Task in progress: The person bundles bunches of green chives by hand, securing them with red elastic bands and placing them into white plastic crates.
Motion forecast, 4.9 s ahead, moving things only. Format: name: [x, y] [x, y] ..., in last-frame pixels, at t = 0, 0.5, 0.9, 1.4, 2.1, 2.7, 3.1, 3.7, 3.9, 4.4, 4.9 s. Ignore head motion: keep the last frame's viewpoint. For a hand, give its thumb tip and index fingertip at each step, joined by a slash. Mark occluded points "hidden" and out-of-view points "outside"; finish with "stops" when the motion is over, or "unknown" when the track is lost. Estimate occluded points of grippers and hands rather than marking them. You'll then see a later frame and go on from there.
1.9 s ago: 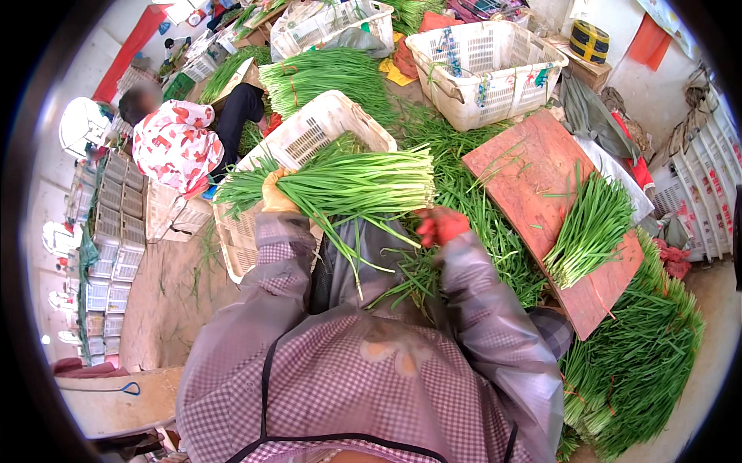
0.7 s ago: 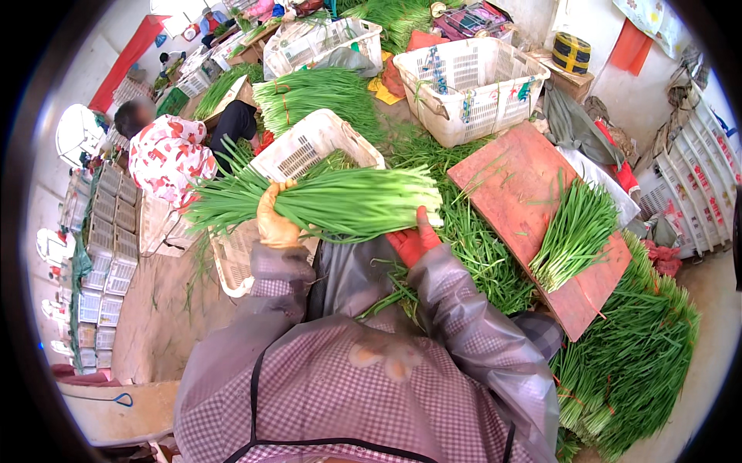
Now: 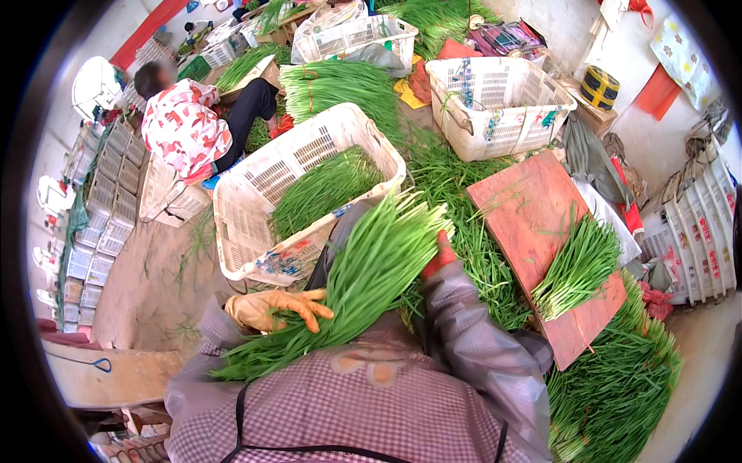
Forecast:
large bunch of green chives: [354, 284] [362, 277] [365, 268] [355, 284] [399, 253] [510, 171] [579, 136] [510, 225] [507, 223] stops
left hand: [286, 337]/[317, 332] [318, 183]/[328, 195] [408, 215]/[413, 213] [402, 246]/[424, 247] [380, 231]/[382, 231] [367, 188]/[367, 208] [434, 200]/[441, 231] [454, 249]/[467, 269] [459, 261]/[471, 275] [464, 285]/[468, 290] [466, 292]/[469, 289]
right hand: [441, 231]/[417, 223] [448, 222]/[431, 205] [423, 212]/[429, 176] [427, 214]/[423, 205] [512, 175]/[512, 149] [585, 87]/[592, 62] [517, 194]/[510, 176] [444, 282]/[445, 279] [489, 251]/[482, 266] [500, 258]/[495, 274] [460, 291]/[449, 273]

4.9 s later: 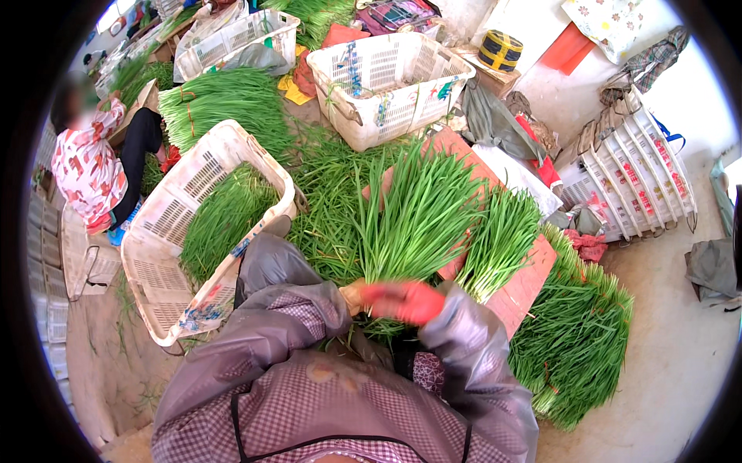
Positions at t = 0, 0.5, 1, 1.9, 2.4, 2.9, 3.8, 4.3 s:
large bunch of green chives: [412, 222] [405, 226] [404, 223] [402, 222] [399, 212] [453, 203] [448, 208] [440, 189]
left hand: [388, 298]/[391, 292] [385, 310]/[389, 300] [386, 309]/[391, 300] [380, 301]/[387, 295] [376, 286]/[392, 279] [358, 257]/[364, 221] [340, 233]/[347, 193] [336, 229]/[342, 189]
right hand: [379, 310]/[363, 292] [425, 190]/[442, 176] [424, 195]/[425, 189] [491, 139]/[488, 137] [408, 328]/[408, 295] [373, 264]/[376, 225] [360, 317]/[354, 299] [402, 245]/[411, 225]

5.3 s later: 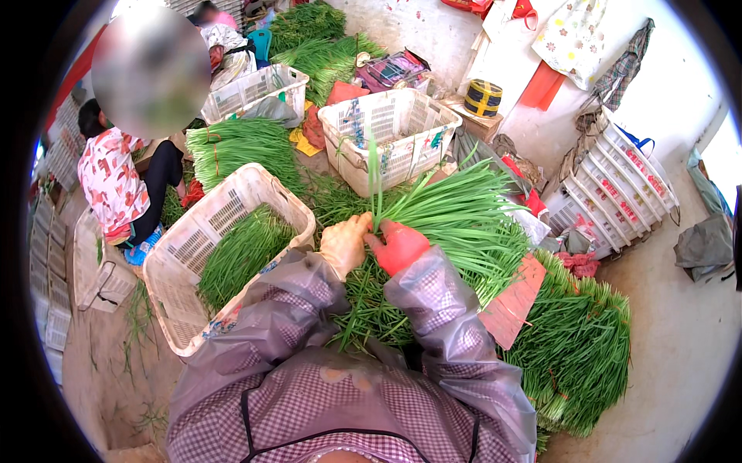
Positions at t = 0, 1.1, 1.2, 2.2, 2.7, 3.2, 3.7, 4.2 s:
large bunch of green chives: [441, 218] [436, 231] [435, 229] [447, 227] [443, 234] [448, 232] [442, 230] [409, 232]
left hand: [361, 238]/[370, 216] [364, 240]/[368, 216] [364, 239]/[368, 215] [362, 238]/[370, 218] [369, 240]/[375, 218] [370, 241]/[379, 219] [382, 242]/[378, 222] [393, 296]/[395, 296]
right hand: [367, 238]/[379, 233] [343, 309]/[330, 295] [343, 324]/[328, 307] [393, 232]/[398, 220] [332, 316]/[324, 322] [393, 242]/[390, 237] [367, 341]/[355, 310] [437, 256]/[424, 232]

